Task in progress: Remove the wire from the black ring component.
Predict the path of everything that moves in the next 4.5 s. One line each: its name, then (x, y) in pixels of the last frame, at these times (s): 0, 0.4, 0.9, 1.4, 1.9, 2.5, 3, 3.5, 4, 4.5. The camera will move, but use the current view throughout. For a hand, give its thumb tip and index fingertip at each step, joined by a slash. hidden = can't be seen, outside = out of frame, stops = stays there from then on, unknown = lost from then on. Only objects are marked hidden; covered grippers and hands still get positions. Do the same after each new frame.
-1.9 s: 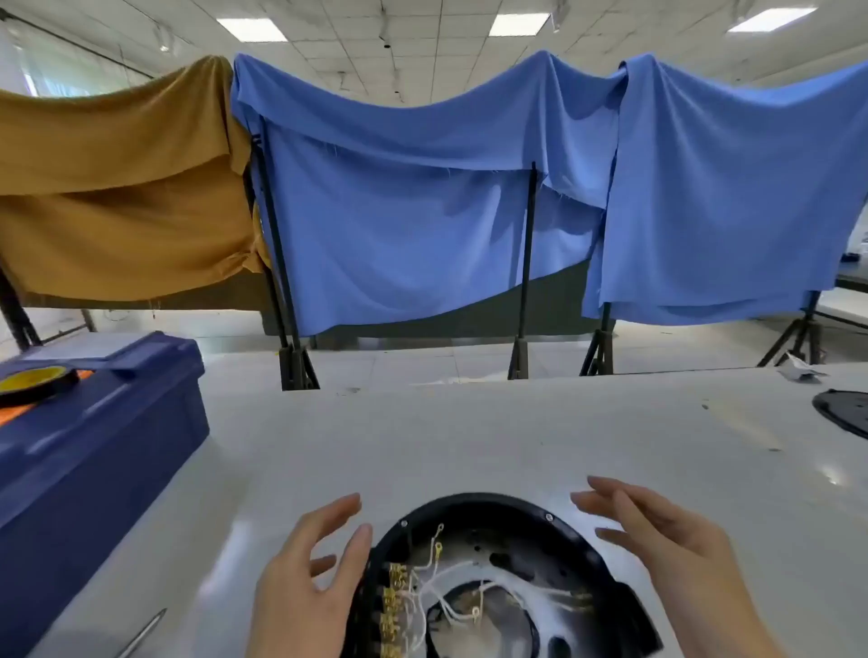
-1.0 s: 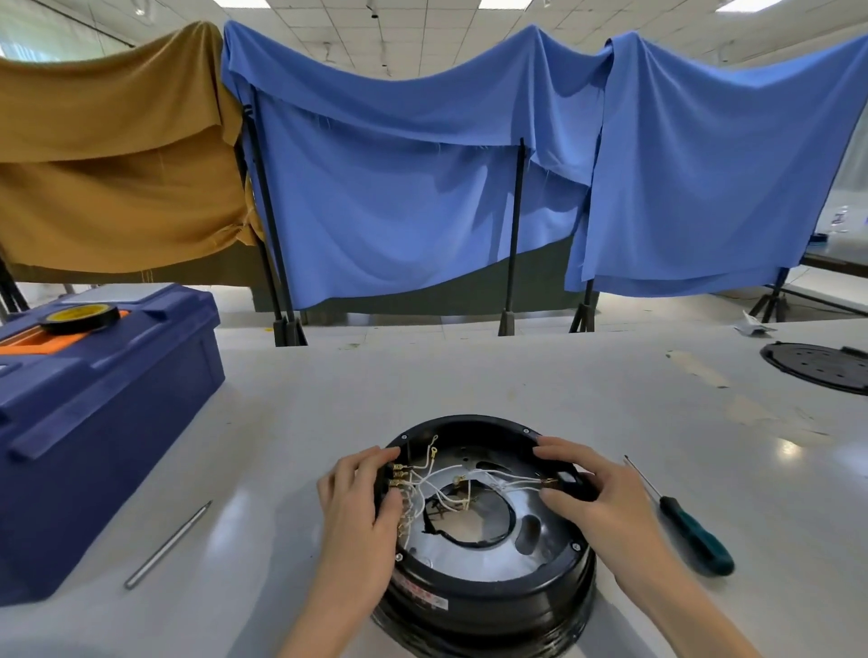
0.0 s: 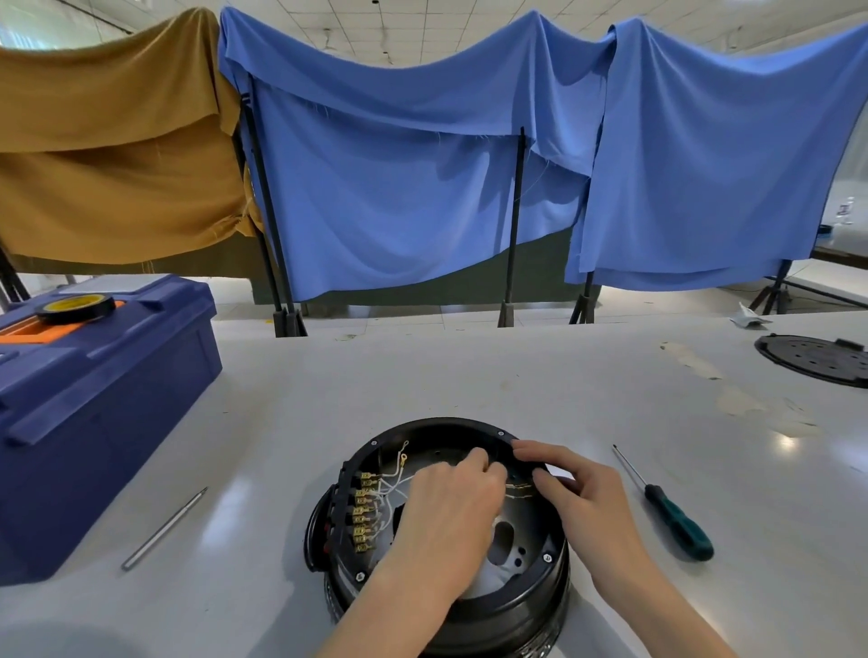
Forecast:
left hand: (503, 490)/(498, 470) (498, 490)/(496, 474) (492, 486)/(493, 485) (491, 486)/(490, 482) (494, 495)/(489, 487) (494, 495)/(485, 487) (493, 495)/(492, 499) (496, 490)/(493, 486) (505, 482)/(503, 468) (494, 487)/(499, 485)
right hand: (538, 476)/(512, 458) (537, 473)/(511, 459) (540, 472)/(510, 467) (540, 472)/(510, 469) (542, 475)/(511, 474) stops

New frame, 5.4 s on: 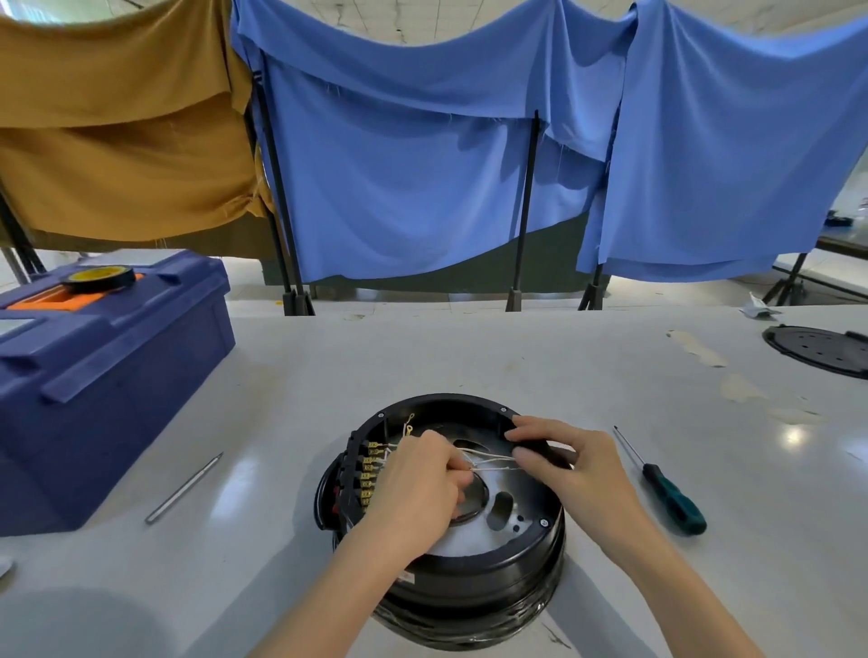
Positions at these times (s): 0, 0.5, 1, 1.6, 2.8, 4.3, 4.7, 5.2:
black ring-shaped cooker housing: (446, 513) (446, 511) (441, 512) (439, 523) (428, 509) stops
white wire with brass terminals: (487, 457) (491, 455) (488, 456) (488, 476) (519, 426) (529, 411) stops
left hand: (464, 467)/(465, 483) (475, 462)/(469, 467) (456, 472)/(464, 478) (463, 474)/(435, 488) (458, 452)/(448, 392) (511, 459)/(498, 448) (497, 458)/(494, 450) (475, 442)/(483, 439)
right hand: (515, 453)/(503, 442) (514, 461)/(505, 465) (520, 465)/(508, 476) (509, 486)/(496, 480) (510, 415)/(499, 428) (501, 437)/(486, 436) stops

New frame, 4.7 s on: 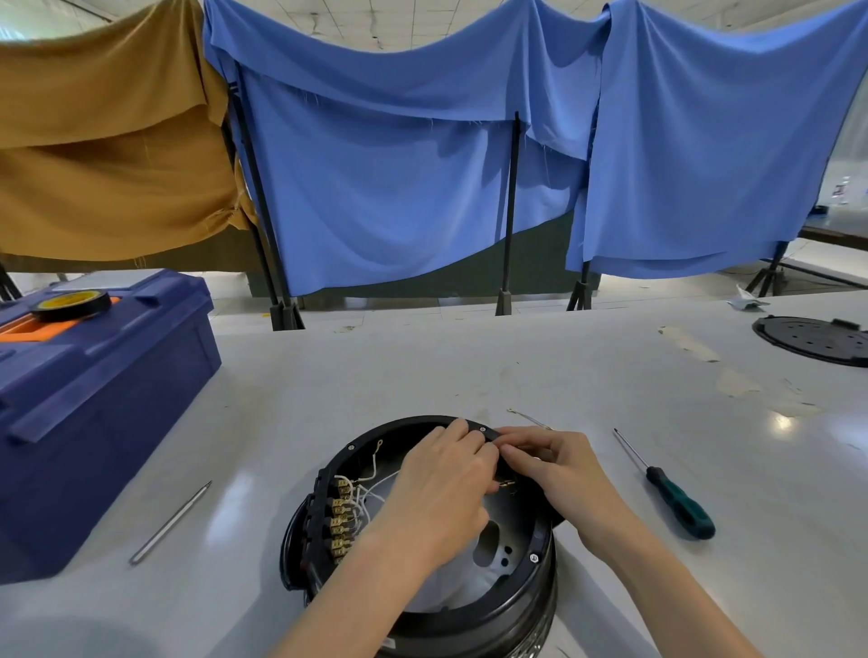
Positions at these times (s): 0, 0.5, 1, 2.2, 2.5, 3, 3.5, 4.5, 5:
black ring-shaped cooker housing: (427, 536) (428, 536) (427, 535) (401, 554) (401, 554) (403, 541) stops
white wire with brass terminals: (500, 483) (495, 484) (486, 485) (460, 494) (452, 488) (440, 477) (473, 431) (515, 415) (518, 414)
left hand: (499, 473)/(496, 465) (476, 458)/(484, 454) (465, 475)/(467, 478) (439, 481)/(442, 475) (437, 480)/(439, 480) (417, 467)/(434, 463) (448, 424)/(455, 422) (459, 449)/(456, 438) (471, 484)/(465, 515)
right hand: (500, 449)/(487, 450) (500, 451)/(487, 453) (490, 464)/(482, 467) (490, 489)/(470, 488) (484, 492)/(458, 494) (453, 504)/(432, 463) (503, 428)/(497, 428) (506, 420)/(490, 418) (487, 457)/(465, 438)

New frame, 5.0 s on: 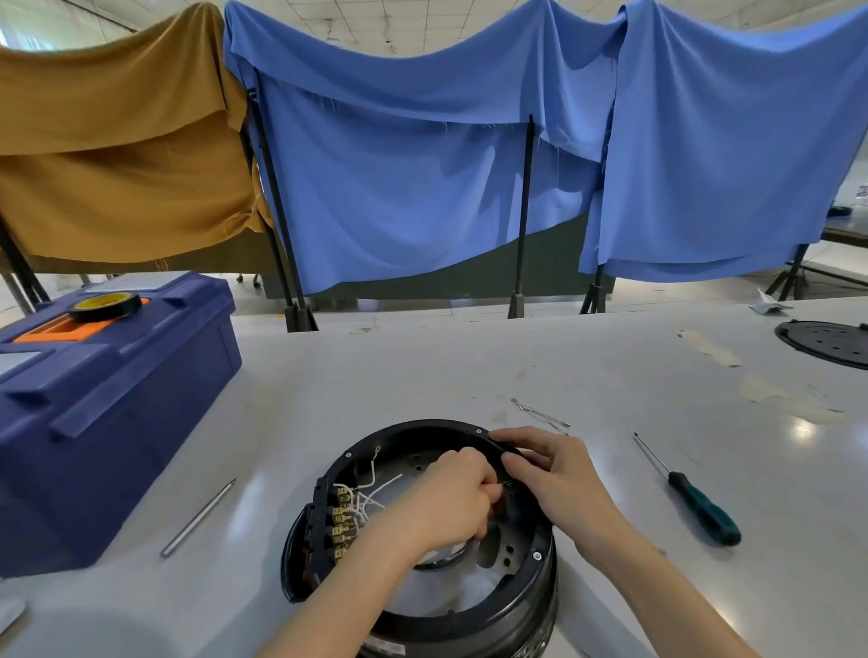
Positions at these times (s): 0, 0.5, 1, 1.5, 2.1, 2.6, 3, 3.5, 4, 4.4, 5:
black ring-shaped cooker housing: (427, 539) (430, 543) (477, 547) (503, 556) (502, 555) (504, 557) (502, 559) (504, 560) (501, 561) (502, 562) (505, 537)
short white wire with ring terminal: (372, 473) (372, 473) (372, 473) (372, 473) (423, 486) (427, 478) (428, 495) (424, 489) (415, 486) (458, 452) (516, 421)
left hand: (492, 486)/(486, 517) (453, 489)/(467, 515) (398, 421)/(408, 416) (409, 443)/(435, 440) (404, 446)/(431, 442) (403, 446)/(426, 442) (404, 445)/(429, 445) (412, 456)/(422, 446) stops
right hand: (507, 459)/(486, 440) (509, 461)/(490, 440) (553, 465)/(531, 444) (457, 451)/(452, 456) (425, 489)/(424, 493) (433, 493)/(433, 485) (441, 494)/(420, 490) (411, 472)/(409, 475) (429, 462)/(425, 471) (459, 455)/(464, 457) (530, 431)/(521, 428)

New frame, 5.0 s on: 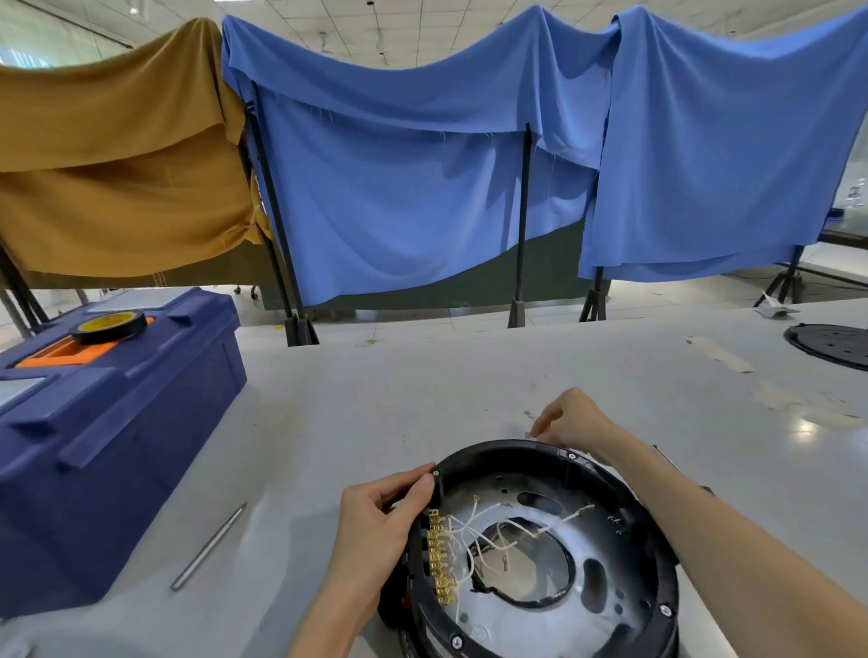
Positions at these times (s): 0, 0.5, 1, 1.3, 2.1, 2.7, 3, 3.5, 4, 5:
black ring-shaped cooker housing: (534, 562) (534, 565) (541, 604) (541, 603) (542, 609) (542, 611) (542, 610) (541, 615) (540, 616) (533, 580)
short white wire with ring terminal: (536, 436) (533, 471) stops
short white wire with brass terminals: (465, 516) (465, 516) (451, 543) (442, 555) (439, 544) (450, 548) (462, 558) (445, 566) (468, 554) (550, 424)
left hand: (433, 478)/(441, 468) (434, 479)/(440, 470) (435, 493)/(443, 484) (437, 499)/(444, 483) (438, 507)/(443, 480) (437, 509)/(440, 482) (435, 515)/(432, 475) (428, 525)/(430, 483) (430, 526)/(433, 488) (432, 512)/(443, 489)
right hand: (547, 444)/(538, 442) (569, 404)/(558, 410) (443, 546)/(444, 542) (433, 562)/(435, 563) (458, 531)/(451, 542) (446, 556)/(439, 538) (437, 587)/(442, 580) (451, 568)/(449, 576) (487, 550)/(483, 566) (543, 435)/(547, 439)

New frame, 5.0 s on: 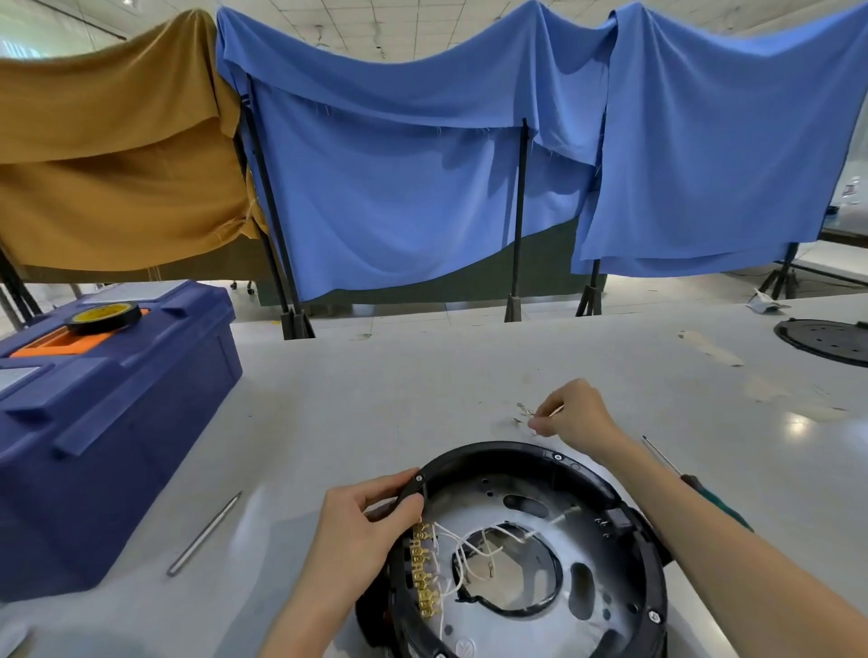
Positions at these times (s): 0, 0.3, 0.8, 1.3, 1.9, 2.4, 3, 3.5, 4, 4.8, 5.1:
black ring-shaped cooker housing: (521, 563) (521, 559) (522, 563) (523, 562) (519, 591) (523, 595) (524, 601) (517, 593) (524, 560) (522, 586) (519, 589)
white wire with brass terminals: hidden hidden (548, 418) (569, 402) (572, 417) stops
white wire with brass terminals: hidden hidden (546, 421) (566, 398) (575, 424) stops
short white wire with brass terminals: (541, 415) (517, 415) (529, 424) stops
white wire with brass connector: (454, 539) (454, 539) (454, 539) (454, 539) (443, 547) (436, 561) (431, 567) (497, 494) (543, 409) (516, 419) (502, 424)
left hand: (423, 499)/(434, 476) (424, 496)/(434, 478) (424, 496)/(431, 477) (422, 497)/(430, 475) (420, 498)/(416, 470) (421, 516)/(404, 471) (417, 518)/(409, 476) (420, 522)/(410, 479) (421, 507)/(421, 477) (414, 493)/(418, 470) (412, 498)/(416, 469)
right hand: (534, 426)/(538, 430) (542, 421)/(516, 411) (580, 427)/(556, 432) (594, 423)/(583, 424) (439, 546)/(440, 543) (429, 592)/(436, 601) (460, 575)/(448, 592) (493, 503)/(508, 515) (542, 410)/(535, 411) (460, 458)/(456, 456) (429, 523)/(425, 533)

